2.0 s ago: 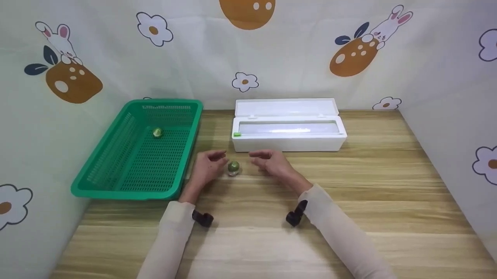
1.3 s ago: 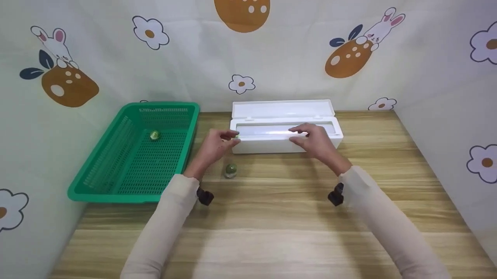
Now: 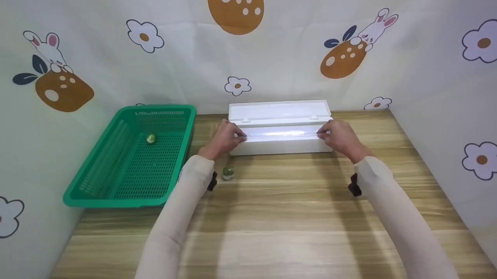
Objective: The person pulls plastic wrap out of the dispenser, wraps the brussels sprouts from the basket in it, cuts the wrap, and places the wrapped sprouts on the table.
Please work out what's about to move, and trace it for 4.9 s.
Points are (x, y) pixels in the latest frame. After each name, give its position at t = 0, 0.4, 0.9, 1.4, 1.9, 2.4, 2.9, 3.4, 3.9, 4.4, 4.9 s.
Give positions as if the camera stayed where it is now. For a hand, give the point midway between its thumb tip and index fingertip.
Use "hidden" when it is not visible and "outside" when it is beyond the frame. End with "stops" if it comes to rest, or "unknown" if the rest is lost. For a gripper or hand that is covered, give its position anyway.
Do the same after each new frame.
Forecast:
left hand: (243, 140) (243, 140) (243, 139) (241, 136) (241, 126) (242, 123) (240, 125) (237, 125) stops
right hand: (315, 137) (316, 137) (316, 136) (318, 132) (320, 125) (318, 119) (320, 121) (322, 123) (318, 121) (312, 129) (313, 131)

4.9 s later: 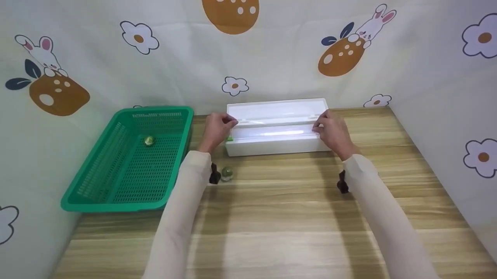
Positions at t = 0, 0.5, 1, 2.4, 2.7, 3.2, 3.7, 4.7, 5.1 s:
clear plastic wrap: (278, 127) (277, 126) (277, 125) (278, 116) (278, 114) (278, 110) (278, 104) (277, 94) (277, 91)
left hand: (234, 124) (233, 123) (232, 118) (228, 104) (227, 101) (224, 94) (223, 85) (216, 66) (215, 61)
right hand: (312, 131) (314, 122) (315, 116) (320, 104) (321, 100) (323, 91) (328, 81) (333, 59) (336, 53)

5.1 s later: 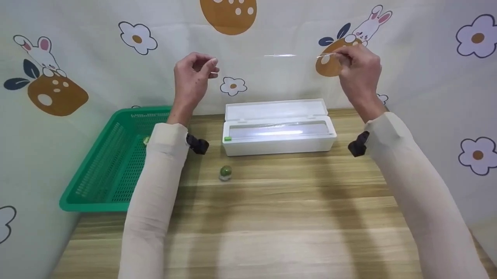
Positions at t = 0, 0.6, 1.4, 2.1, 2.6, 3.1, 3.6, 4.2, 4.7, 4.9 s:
clear plastic wrap: (275, 91) (278, 104) (281, 151) (284, 166) (285, 168) (281, 174) stops
left hand: (213, 61) (214, 89) (223, 166) (244, 193) (252, 197) (234, 212) (233, 217) (235, 215) (232, 212) (228, 197)
right hand: (332, 54) (340, 81) (336, 152) (332, 181) (330, 186) (330, 198) (326, 205) (321, 204) (326, 200) (325, 203)

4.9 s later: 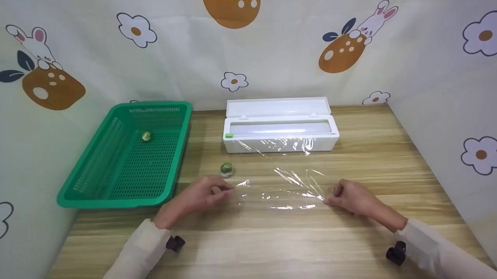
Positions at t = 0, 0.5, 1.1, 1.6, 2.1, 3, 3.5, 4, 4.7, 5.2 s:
brussels sprout: (147, 136) (147, 136) (147, 136) (147, 136) (147, 136) (148, 137) (150, 130) (151, 117) (174, 118) (220, 132)
left hand: (228, 194) (185, 141) (149, 116) (133, 123) (137, 135) (147, 144) (148, 137) (147, 120) (170, 121) (215, 135)

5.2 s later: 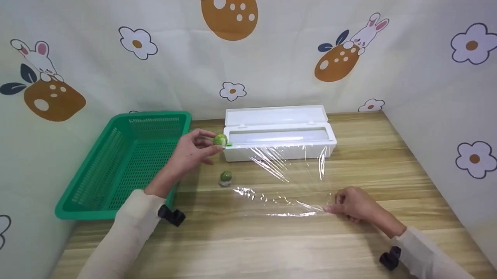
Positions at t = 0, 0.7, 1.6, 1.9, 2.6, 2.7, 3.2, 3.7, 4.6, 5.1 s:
brussels sprout: (221, 140) (264, 164) (285, 189) (286, 197) stops
left hand: (215, 144) (260, 169) (280, 193) (282, 200) (280, 202) (277, 201) (246, 211) (239, 215) stops

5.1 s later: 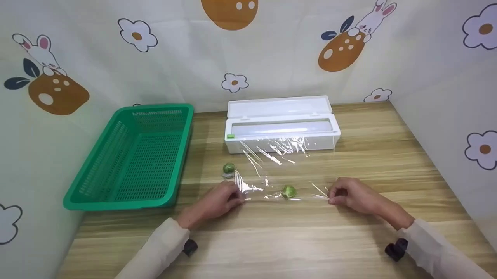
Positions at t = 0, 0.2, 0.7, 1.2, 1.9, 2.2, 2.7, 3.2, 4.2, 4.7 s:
clear plastic wrap: (284, 170) (285, 168) (284, 164) (284, 164) (284, 164) (284, 164) (284, 163) (284, 161) (284, 156) (283, 155)
brussels sprout: (289, 191) (289, 191) (289, 185) (290, 185) (290, 184) (290, 184) (290, 185) (290, 180) (287, 171) (285, 168)
left hand: (239, 204) (239, 200) (239, 187) (241, 191) (256, 184) (271, 192) (281, 188) (282, 183) (282, 173) (279, 171)
right hand: (327, 204) (328, 199) (325, 187) (325, 187) (312, 181) (301, 187) (293, 189) (290, 187) (286, 175) (285, 172)

